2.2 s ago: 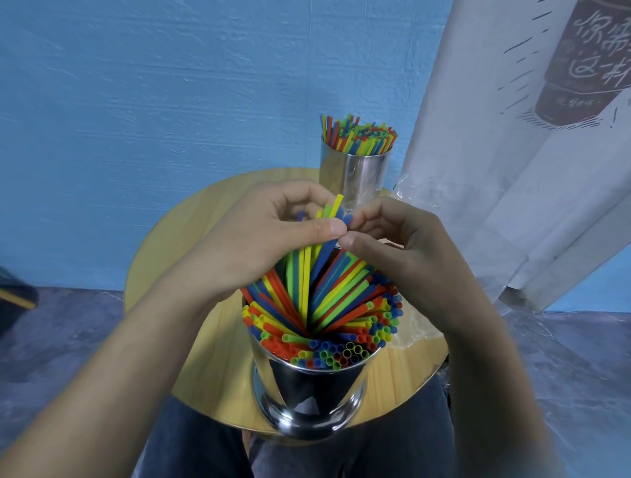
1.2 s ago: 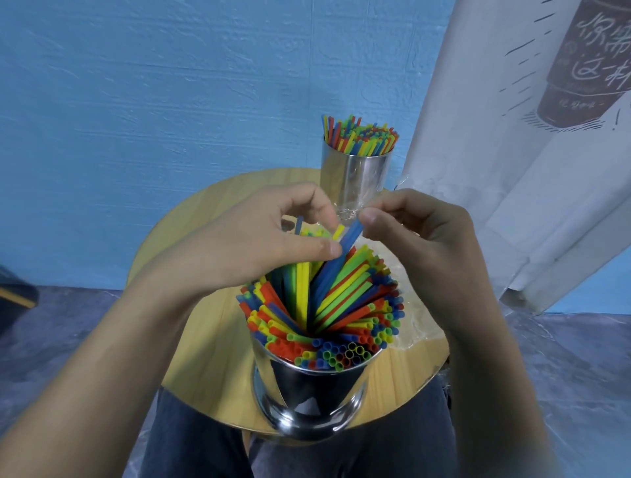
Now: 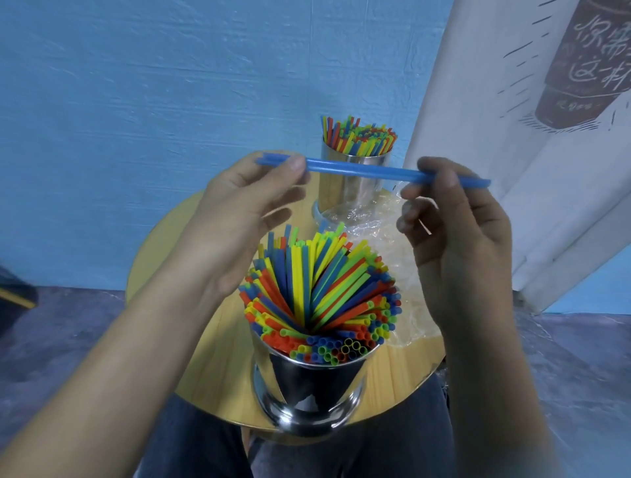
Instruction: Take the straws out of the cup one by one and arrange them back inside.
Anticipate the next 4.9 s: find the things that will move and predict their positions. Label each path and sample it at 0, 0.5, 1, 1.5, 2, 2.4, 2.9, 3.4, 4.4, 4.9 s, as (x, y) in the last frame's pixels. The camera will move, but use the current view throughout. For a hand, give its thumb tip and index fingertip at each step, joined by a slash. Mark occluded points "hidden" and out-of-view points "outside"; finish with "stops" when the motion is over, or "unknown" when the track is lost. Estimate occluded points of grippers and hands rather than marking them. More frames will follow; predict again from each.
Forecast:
pair of blue straws: (373, 172) (409, 225) (343, 265) (326, 276) (326, 276) (326, 276) hidden hidden hidden hidden
green straw: hidden hidden (324, 260) (314, 218) (268, 162) (325, 170) (421, 215) (349, 240) hidden hidden
yellow straw: hidden hidden hidden (320, 242) (320, 242) (320, 242) (320, 242) (298, 262) (272, 163) (374, 181)
left hand: (302, 165)/(306, 169) (333, 247)/(330, 240) (340, 232)/(332, 232) (328, 184)/(336, 170) (224, 95)/(218, 88) (227, 127)/(219, 130) (345, 254)/(362, 203) (327, 241)/(323, 229) (221, 96)/(215, 83) (275, 170)/(270, 168)
right hand: (446, 177)/(424, 172) (462, 181)/(442, 203) (376, 209)/(355, 219) (345, 241)/(348, 245) (351, 232)/(344, 224) (388, 204)/(374, 201) (476, 183)/(456, 192) (369, 211)/(377, 193) (348, 234)/(334, 236) (426, 185)/(399, 177)

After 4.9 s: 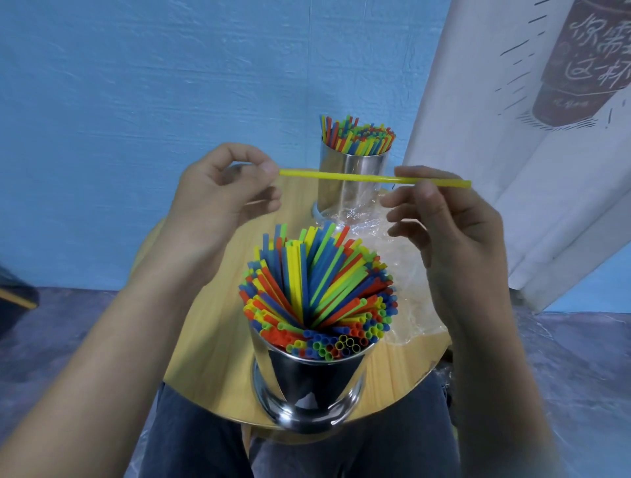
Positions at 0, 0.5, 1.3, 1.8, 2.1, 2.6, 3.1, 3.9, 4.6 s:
yellow straw: (370, 178) (437, 201) hidden hidden hidden hidden hidden hidden hidden
green straw: hidden hidden (273, 173) (380, 180) (420, 201) (353, 232) hidden hidden hidden
blue straw: hidden hidden hidden hidden hidden (307, 250) (286, 201) (334, 180) (371, 228)
left hand: (274, 169)/(269, 167) (339, 215)/(347, 212) (207, 124)/(205, 118) (281, 168)/(280, 166) (327, 239)/(322, 231) (324, 220)/(322, 215) (270, 129)/(272, 117) (241, 159)/(237, 162) (328, 256)/(333, 244)
right hand: (423, 183)/(397, 175) (468, 178)/(437, 194) (350, 231)/(346, 228) (422, 181)/(400, 179) (460, 174)/(439, 189) (359, 214)/(380, 182) (344, 232)/(338, 243) (395, 194)/(378, 186) (394, 197)/(381, 208)

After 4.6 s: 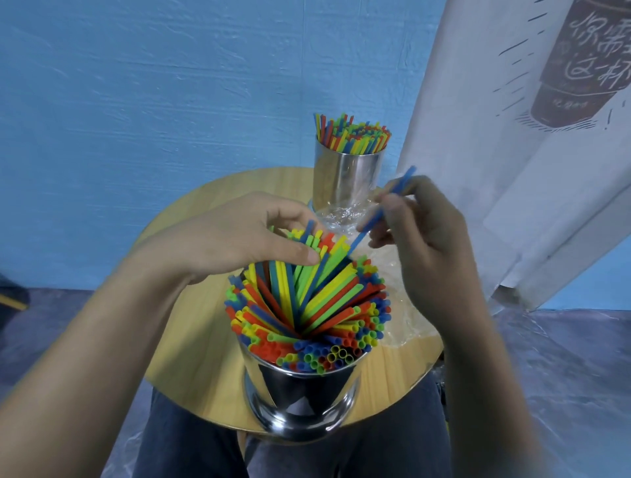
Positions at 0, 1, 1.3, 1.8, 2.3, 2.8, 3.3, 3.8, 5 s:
red straw: hidden (303, 235) (293, 191) (282, 171) (406, 194) (352, 225) (304, 262) hidden hidden
left hand: (321, 259)/(327, 245) (319, 196)/(316, 203) (288, 147)/(297, 125) (223, 127)/(215, 122) (316, 202)/(318, 206) (314, 247)/(319, 233) (335, 255)/(317, 236) (329, 237)/(322, 234) (346, 234)/(333, 234)
right hand: (388, 198)/(375, 209) (353, 218)/(338, 236) (346, 227)/(336, 238) (356, 218)/(340, 217) (455, 169)/(426, 182) (373, 191)/(363, 199) (323, 215)/(305, 226) (339, 224)/(323, 231) (344, 216)/(339, 224)

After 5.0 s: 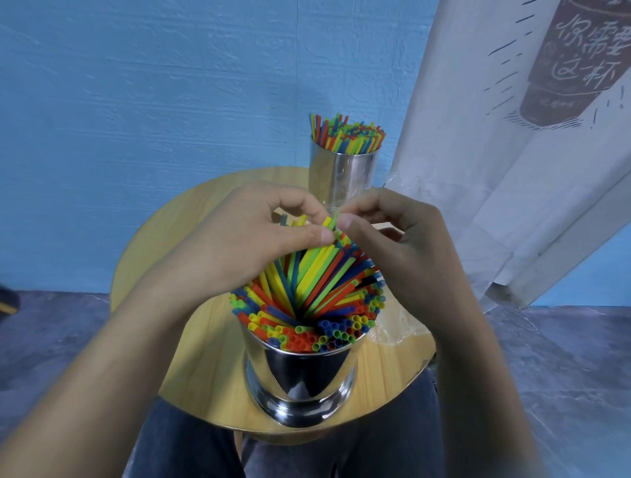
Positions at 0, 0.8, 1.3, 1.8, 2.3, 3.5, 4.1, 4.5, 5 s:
green and yellow straw pair: (317, 259) (271, 157) (389, 181) (326, 229) (315, 264) hidden hidden hidden hidden
pair of yellow straws: hidden hidden hidden hidden hidden hidden (281, 194) (292, 169) (390, 183)
left hand: (343, 233)/(330, 233) (205, 110)/(205, 115) (299, 189)/(292, 195) (331, 261)/(340, 225) (336, 262)/(332, 241) (334, 266)/(321, 264) (262, 127)/(267, 136) (221, 125)/(222, 132) (308, 196)/(308, 202)
right hand: (341, 216)/(336, 223) (358, 208)/(345, 193) (459, 166)/(428, 172) (337, 207)/(346, 195) (330, 223)/(329, 227) (347, 236)/(340, 244) (349, 234)/(336, 240) (356, 215)/(344, 225) (459, 170)/(427, 177)

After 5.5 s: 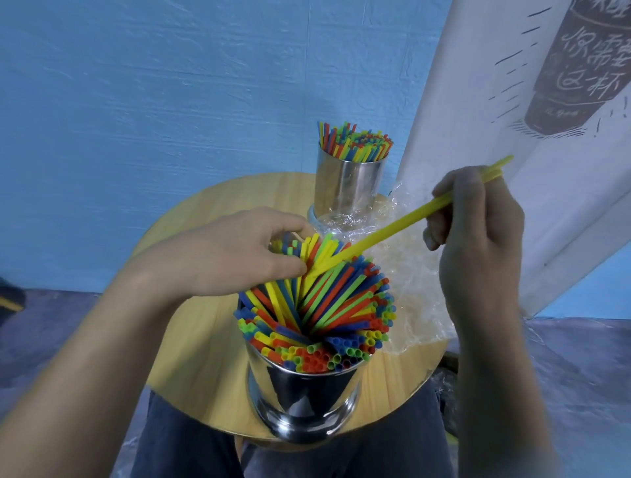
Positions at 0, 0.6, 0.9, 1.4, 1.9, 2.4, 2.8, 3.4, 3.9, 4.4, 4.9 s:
pair of yellow straws: (409, 219) (317, 258) (301, 265) hidden hidden hidden hidden hidden hidden hidden hidden
red and yellow straw pair: hidden hidden hidden hidden hidden (320, 271) (320, 244) (282, 157) (279, 175) (258, 168) (315, 179)
blue straw: hidden hidden hidden hidden hidden hidden hidden (336, 262) (341, 243) (347, 245) hidden
left hand: (317, 266)/(322, 258) (317, 258)/(317, 229) (340, 262)/(332, 234) (339, 260)/(332, 229) (347, 257)/(335, 243) (345, 246)/(335, 243) (344, 216)/(342, 214) (250, 108)/(255, 104) (215, 124)/(214, 126) (190, 132)/(190, 135) (237, 155)/(236, 158)
right hand: (463, 175)/(436, 202) (346, 205)/(323, 223) (334, 231)/(319, 227) (352, 233)/(333, 238) (349, 237)/(347, 239) (350, 235)/(345, 241) (345, 231)/(343, 237) (346, 231)/(336, 220) (367, 208)/(344, 213) (363, 219)/(373, 211) (387, 199)/(380, 191)

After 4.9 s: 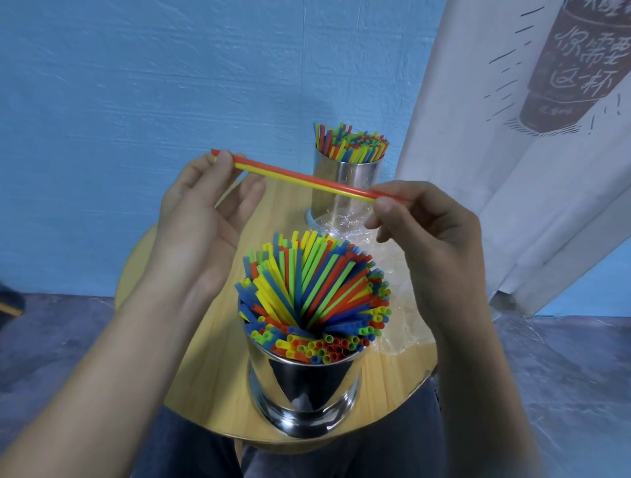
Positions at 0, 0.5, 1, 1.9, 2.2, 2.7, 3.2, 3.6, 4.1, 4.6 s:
red and yellow straw pair: (310, 181) (437, 202) (340, 249) (322, 276) (322, 276) (322, 276) hidden hidden hidden hidden
red and yellow straw pair: hidden hidden hidden hidden hidden hidden hidden (320, 256) (329, 239) (285, 171)
left hand: (232, 158)/(231, 161) (320, 242)/(332, 224) (334, 257)/(339, 237) (326, 243)/(334, 241) (330, 242)/(334, 242) (332, 247)/(335, 247) (335, 258)/(335, 254) (346, 225)/(338, 228) (350, 202)/(346, 207) (267, 114)/(276, 116)
right hand: (381, 201)/(374, 193) (485, 170)/(466, 198) (343, 222)/(350, 213) (349, 238)/(346, 240) (354, 235)/(341, 240) (351, 236)/(340, 243) (349, 241)/(340, 250) (344, 237)/(339, 246) (334, 232)/(334, 241) (335, 236)/(327, 245)

